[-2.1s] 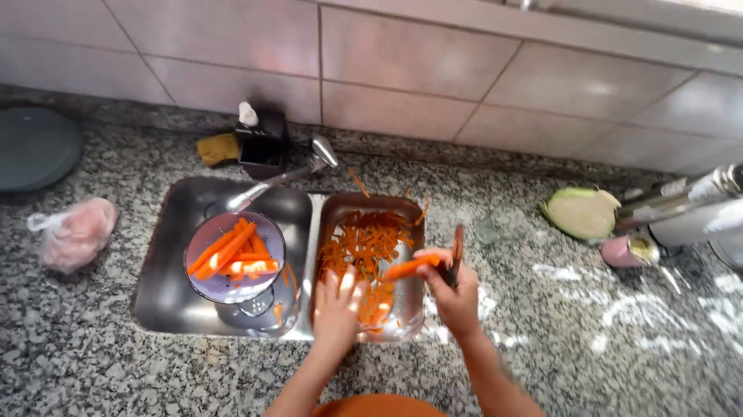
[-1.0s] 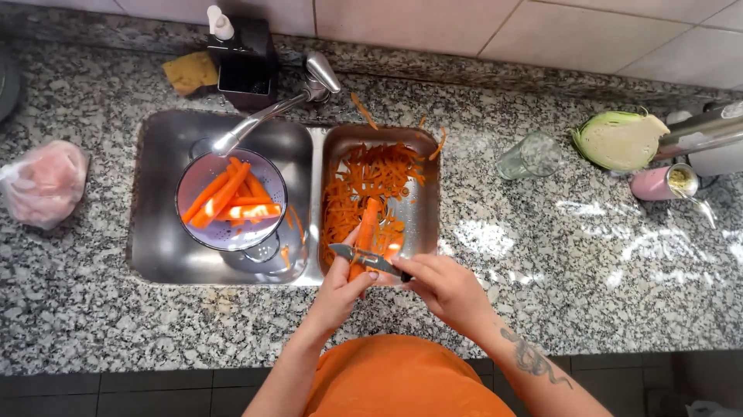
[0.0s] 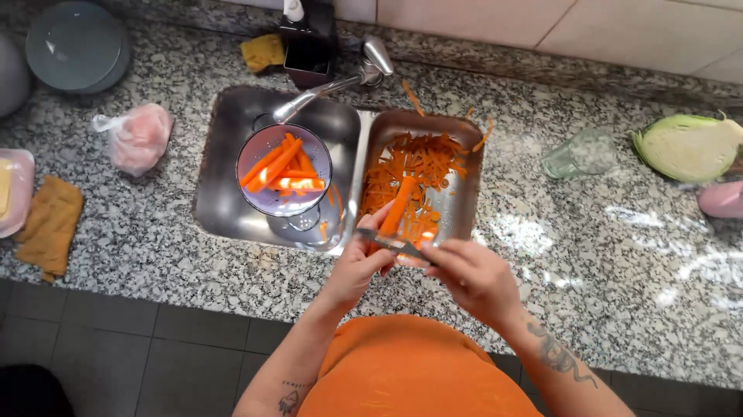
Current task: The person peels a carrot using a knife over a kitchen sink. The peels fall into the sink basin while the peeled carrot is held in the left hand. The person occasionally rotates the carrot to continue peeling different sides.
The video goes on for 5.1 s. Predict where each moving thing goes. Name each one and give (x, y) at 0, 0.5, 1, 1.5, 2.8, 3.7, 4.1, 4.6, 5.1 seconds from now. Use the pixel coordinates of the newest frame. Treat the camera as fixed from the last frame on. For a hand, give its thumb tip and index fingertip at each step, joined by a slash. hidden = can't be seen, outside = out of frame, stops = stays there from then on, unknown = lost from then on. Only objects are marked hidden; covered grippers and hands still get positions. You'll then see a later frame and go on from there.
black-handled peeling knife: (397, 246) (419, 231) (443, 189) (458, 170) (422, 204) (431, 203) (461, 192) (438, 211) (450, 168)
slender carrot: (392, 215) (396, 230) (388, 224) (381, 226) (390, 232) (393, 232) (400, 241) (382, 203) (385, 222)
left hand: (396, 249)/(391, 201) (385, 253)/(394, 217) (385, 252)/(384, 201) (389, 261)/(389, 206) (382, 264)/(396, 210) (391, 269)/(396, 206) (399, 270)/(402, 221) (392, 226)/(385, 189) (388, 253)/(385, 201)
right hand: (428, 268)/(423, 246) (450, 254)/(444, 235) (463, 220)/(461, 201) (473, 194)/(476, 182) (448, 232)/(441, 214) (451, 230)/(446, 209) (431, 210)/(426, 205) (456, 237)/(454, 211) (469, 201)/(466, 179)

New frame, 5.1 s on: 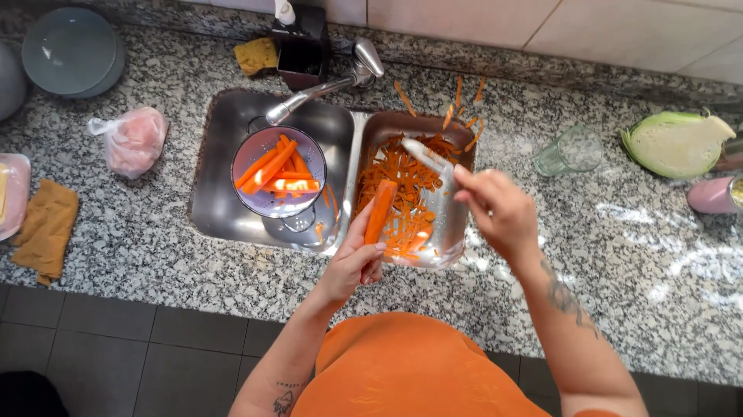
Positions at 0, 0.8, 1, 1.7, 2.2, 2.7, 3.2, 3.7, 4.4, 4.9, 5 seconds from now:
black-handled peeling knife: (440, 166) (394, 224) (391, 212) (405, 185) (415, 185) (430, 177) (427, 189) (397, 221) (402, 201) (413, 193) (434, 174)
slender carrot: (377, 219) (380, 220) (375, 213) (385, 223) (379, 223) (379, 223) (379, 227) (377, 231) (380, 236) (384, 223) (384, 224)
left hand: (380, 249)/(377, 198) (378, 242)/(391, 194) (373, 235)/(379, 191) (389, 237)/(389, 204) (381, 225)/(381, 198) (378, 233)/(379, 203) (379, 236)/(380, 204) (374, 232)/(389, 206) stops
right hand: (459, 197)/(456, 176) (421, 244)/(412, 224) (416, 230)/(409, 211) (423, 209)/(417, 176) (435, 208)/(428, 189) (451, 205)/(445, 187) (449, 219)/(444, 201) (426, 243)/(417, 224) (433, 228)/(420, 206) (443, 221)/(431, 206) (457, 207)/(448, 188)

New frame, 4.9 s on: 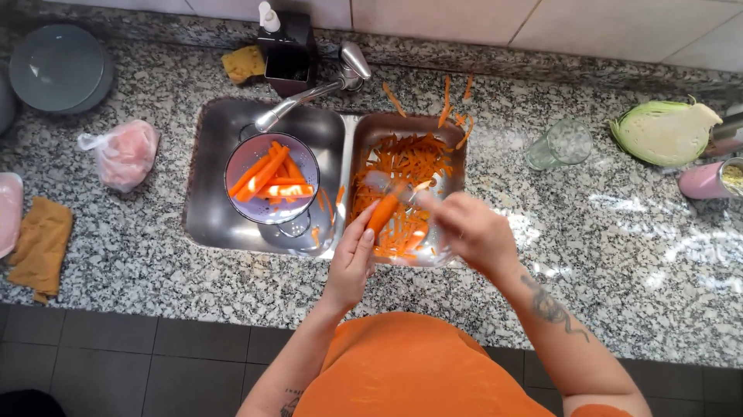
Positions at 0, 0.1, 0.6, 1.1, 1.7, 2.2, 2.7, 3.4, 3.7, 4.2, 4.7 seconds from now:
black-handled peeling knife: (404, 192) (423, 172) (407, 195) (387, 228) (406, 194) (430, 170) (442, 171) (427, 163) (444, 188) (481, 199) (445, 179)
slender carrot: (376, 224) (376, 225) (372, 231) (370, 229) (374, 231) (374, 231) (378, 217) (393, 182) (284, 176) (275, 176) (275, 176)
left hand: (367, 231)/(375, 202) (367, 233)/(375, 203) (359, 230)/(371, 209) (359, 228)/(373, 213) (361, 227)/(376, 210) (365, 231)/(379, 211) (380, 228)/(380, 210) (385, 195)/(390, 184) (325, 190)/(331, 184) (396, 228)/(399, 215) (412, 214)/(414, 188)
right hand: (434, 219)/(422, 204) (448, 204)/(438, 185) (436, 225)/(423, 206) (420, 245)/(403, 229) (437, 216)/(427, 207) (453, 199)/(443, 179) (455, 193)/(448, 176) (414, 190)/(427, 165) (452, 206)/(454, 189) (484, 216)/(482, 212) (438, 196)/(460, 195)

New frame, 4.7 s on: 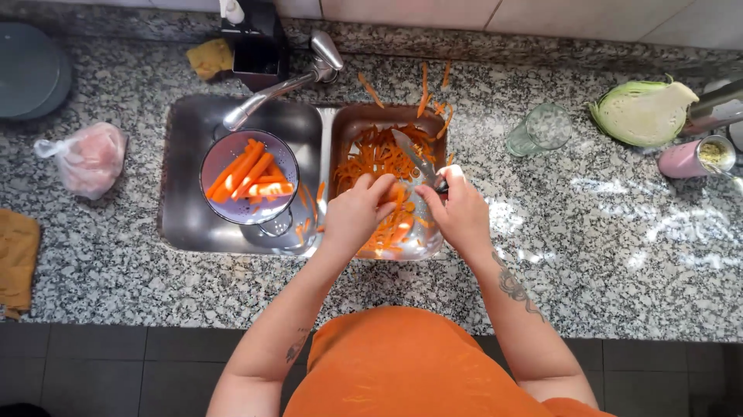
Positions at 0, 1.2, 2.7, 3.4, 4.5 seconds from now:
black-handled peeling knife: (423, 168) (406, 177) (395, 183) (395, 178) (402, 194)
carrot with a dark, thick end: (392, 193) (397, 212) (373, 214) (356, 209) (361, 228)
left hand: (391, 206)/(393, 178) (390, 224)/(400, 193) (372, 229)/(370, 209) (356, 239)/(355, 199) (358, 249)/(366, 211)
right hand: (415, 187)/(438, 184) (415, 225)/(413, 204) (404, 191)/(400, 215) (417, 209)/(412, 184) (428, 219)/(416, 199)

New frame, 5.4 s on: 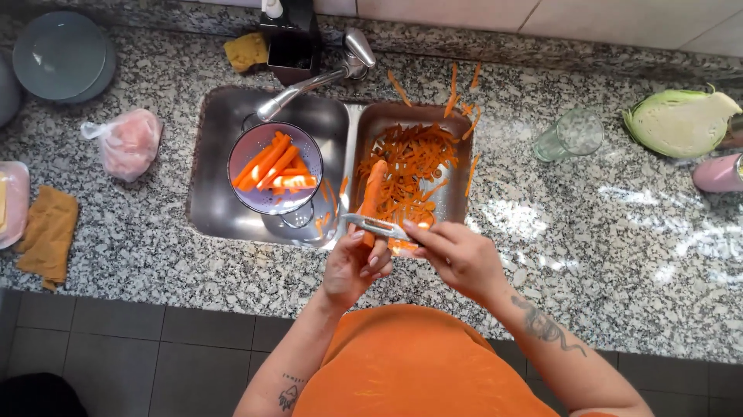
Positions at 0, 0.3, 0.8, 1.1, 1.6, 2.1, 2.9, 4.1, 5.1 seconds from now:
black-handled peeling knife: (389, 229) (450, 153) (426, 177) (389, 232) (391, 224) (414, 195) (437, 162) (470, 187) (392, 208)
carrot with a dark, thick end: (370, 206) (378, 215) (388, 217) (381, 212) (376, 216) (370, 218) (365, 219) (402, 204) (379, 217)
left hand: (360, 236)/(382, 214) (360, 239)/(380, 216) (383, 244)/(384, 201) (379, 249)/(372, 202) (361, 238)/(376, 199) (366, 236)/(373, 193) (335, 232)/(357, 240) (360, 221)/(389, 197) (377, 226)/(393, 208)
right hand: (416, 251)/(408, 228) (461, 176)/(462, 160) (458, 205)/(445, 183) (417, 249)/(405, 228) (425, 241)/(411, 221) (439, 221)/(432, 198) (453, 188)/(452, 171) (432, 195)/(428, 203) (420, 227)/(408, 207)

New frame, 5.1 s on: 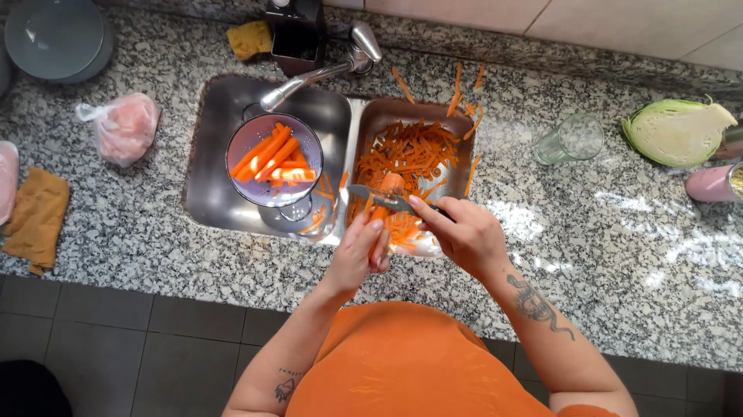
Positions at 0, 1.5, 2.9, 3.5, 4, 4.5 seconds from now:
black-handled peeling knife: (395, 203) (405, 182) (426, 181) (419, 182) (410, 188) (440, 173)
carrot with a dark, thick end: (381, 212) (406, 208) (401, 214) (405, 215) (404, 215) (397, 199)
left hand: (379, 220)/(395, 203) (406, 224)/(411, 212) (390, 225)/(406, 198) (405, 228)/(412, 199) (405, 226)/(407, 201) (392, 212)/(399, 184)
right hand: (422, 223)/(411, 202) (405, 206)/(423, 207) (415, 225)/(443, 207) (411, 220)/(434, 213) (411, 214)/(428, 216) (456, 182)/(435, 212)

